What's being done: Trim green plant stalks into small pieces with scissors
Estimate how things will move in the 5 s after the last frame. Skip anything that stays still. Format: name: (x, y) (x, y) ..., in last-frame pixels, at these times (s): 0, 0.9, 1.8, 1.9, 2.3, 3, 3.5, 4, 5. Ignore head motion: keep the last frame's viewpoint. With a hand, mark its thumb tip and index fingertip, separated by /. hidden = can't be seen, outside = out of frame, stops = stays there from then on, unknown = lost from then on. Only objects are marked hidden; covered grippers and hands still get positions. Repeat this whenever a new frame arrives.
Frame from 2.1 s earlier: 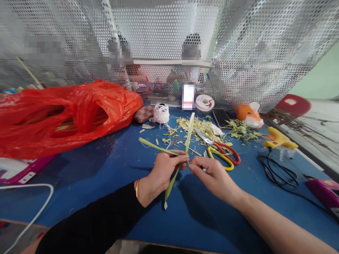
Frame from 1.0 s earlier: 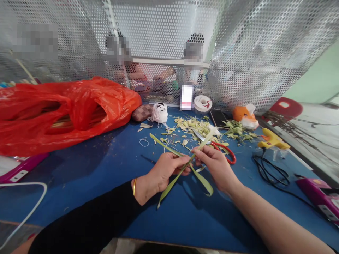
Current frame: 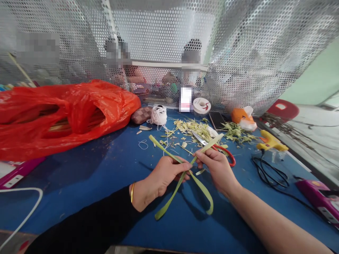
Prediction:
woven green palm leaf strips: (189, 167) (185, 158) (185, 157) (185, 157) (186, 158) (189, 160) (190, 168) (184, 169) (188, 167)
left hand: (193, 165)/(191, 167) (185, 158)/(188, 157) (187, 159)/(185, 155) (187, 159)/(185, 157) (186, 158)/(186, 157) (190, 161)/(191, 162) (193, 168)/(193, 171) (191, 168)/(192, 167) (192, 163)/(191, 164)
right hand: (195, 151)/(195, 157) (203, 151)/(203, 158) (189, 160)/(192, 167) (190, 160)/(193, 168) (192, 155)/(191, 161) (191, 155)/(198, 167) (201, 154)/(200, 154) (188, 190)/(184, 195) (201, 157)/(201, 161)

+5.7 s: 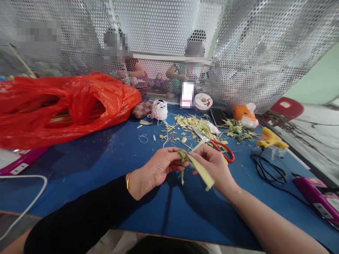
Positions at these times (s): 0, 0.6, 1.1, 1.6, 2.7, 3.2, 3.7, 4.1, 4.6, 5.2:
woven green palm leaf strips: (184, 157) (178, 155) (178, 156) (180, 158) (184, 156) (187, 160) (187, 163) (183, 156) stops
left hand: (185, 156)/(186, 155) (182, 153)/(181, 151) (184, 156)/(182, 153) (185, 164)/(185, 159) (184, 157)/(182, 153) (190, 162)/(187, 159) (196, 162)/(190, 164) (183, 159)/(184, 156) (184, 156)/(182, 154) (186, 157)/(182, 155)
right hand: (188, 153)/(196, 160) (191, 162)/(181, 160) (185, 171)/(181, 171) (180, 174)/(178, 176) (189, 152)/(195, 152) (195, 155)/(190, 156) (190, 155)/(195, 161) (190, 157)/(190, 157) (192, 157)/(188, 158) (194, 146)/(192, 148)

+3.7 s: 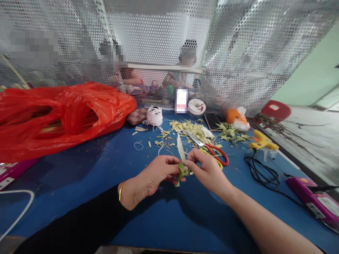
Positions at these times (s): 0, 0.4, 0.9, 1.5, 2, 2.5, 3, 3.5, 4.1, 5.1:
woven green palm leaf strips: (182, 169) (178, 162) (176, 162) (178, 163) (179, 167) (177, 166) (178, 165) (178, 166) (179, 166) (181, 169)
left hand: (190, 168)/(184, 170) (178, 165)/(179, 162) (179, 162)/(177, 160) (180, 163)/(177, 161) (181, 169)/(182, 167) (182, 167)/(182, 165) (181, 167)/(181, 165) (181, 168)/(181, 167) (180, 169)/(180, 166) (183, 171)/(183, 170)
right hand: (185, 161)/(190, 166) (185, 163)/(184, 163) (187, 162)/(183, 164) (188, 152)/(186, 153) (188, 161)/(186, 169) (188, 156)/(188, 163) (192, 159)/(192, 162) (191, 157)/(194, 162) (193, 165)/(204, 174) (190, 168)/(198, 176)

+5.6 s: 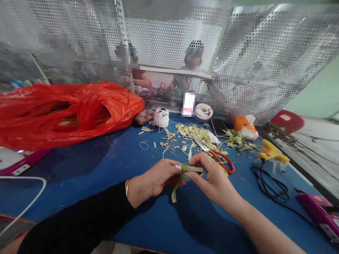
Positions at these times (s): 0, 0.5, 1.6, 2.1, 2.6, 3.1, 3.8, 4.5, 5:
woven green palm leaf strips: (184, 169) (183, 167) (185, 147) (184, 148) (187, 144) (189, 146) (186, 143) (180, 138) (183, 139)
left hand: (192, 174)/(191, 173) (190, 169)/(189, 169) (191, 148)/(190, 150) (189, 150)/(188, 154) (191, 142)/(189, 151) (192, 145)/(194, 149) (195, 148)/(192, 148) (189, 139)/(185, 141) (191, 142)/(191, 144)
right hand: (190, 170)/(193, 169) (193, 164)/(194, 171) (193, 144)/(186, 146) (190, 147)/(189, 149) (193, 144)/(191, 146) (193, 143)/(196, 142) (191, 142)/(193, 143) (195, 143)/(192, 142) (182, 155)/(187, 165)

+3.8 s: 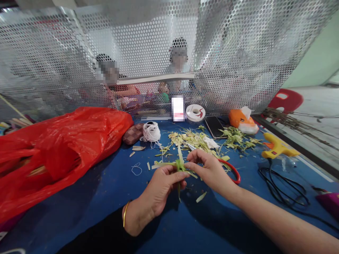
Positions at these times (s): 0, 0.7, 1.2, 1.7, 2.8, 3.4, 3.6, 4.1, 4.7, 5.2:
woven green palm leaf strips: (180, 166) (172, 161) (176, 162) (176, 161) (190, 179) (200, 199) (201, 204) (200, 202) (200, 206) (188, 179)
left hand: (190, 173)/(188, 170) (181, 161)/(178, 162) (185, 167)/(185, 167) (181, 162)/(178, 158) (195, 177)/(199, 188) (204, 192)/(213, 210) (207, 197)/(219, 220) (204, 185)/(214, 209) (202, 200)/(194, 210) (190, 168)/(189, 183)
right hand: (186, 162)/(189, 163) (189, 165)/(186, 163) (177, 183)/(186, 195) (178, 206)/(186, 216) (196, 151)/(197, 151) (184, 174)/(189, 178) (184, 175)/(189, 178) (184, 171)/(189, 177) (185, 175)/(187, 181) (197, 154)/(195, 149)

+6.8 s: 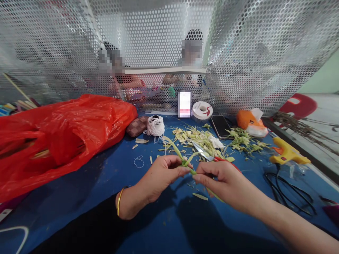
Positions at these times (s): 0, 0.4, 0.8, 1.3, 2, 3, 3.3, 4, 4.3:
woven green palm leaf strips: (185, 163) (185, 164) (192, 175) (194, 189) (195, 183) (199, 190) (202, 197) (191, 165) (185, 158)
left hand: (194, 170)/(190, 170) (192, 165)/(186, 169) (197, 175)/(195, 177) (202, 189)/(198, 198) (197, 169)/(205, 188) (207, 189)/(201, 209) (208, 201)/(203, 222) (197, 171)/(201, 167) (191, 163)/(196, 162)
right hand: (195, 177)/(209, 188) (194, 179)/(209, 190) (193, 158)/(199, 170) (193, 165)/(201, 177) (196, 158)/(202, 171) (189, 173)/(199, 180) (188, 175)/(195, 183) (220, 152)/(215, 154) (184, 180)/(182, 179)

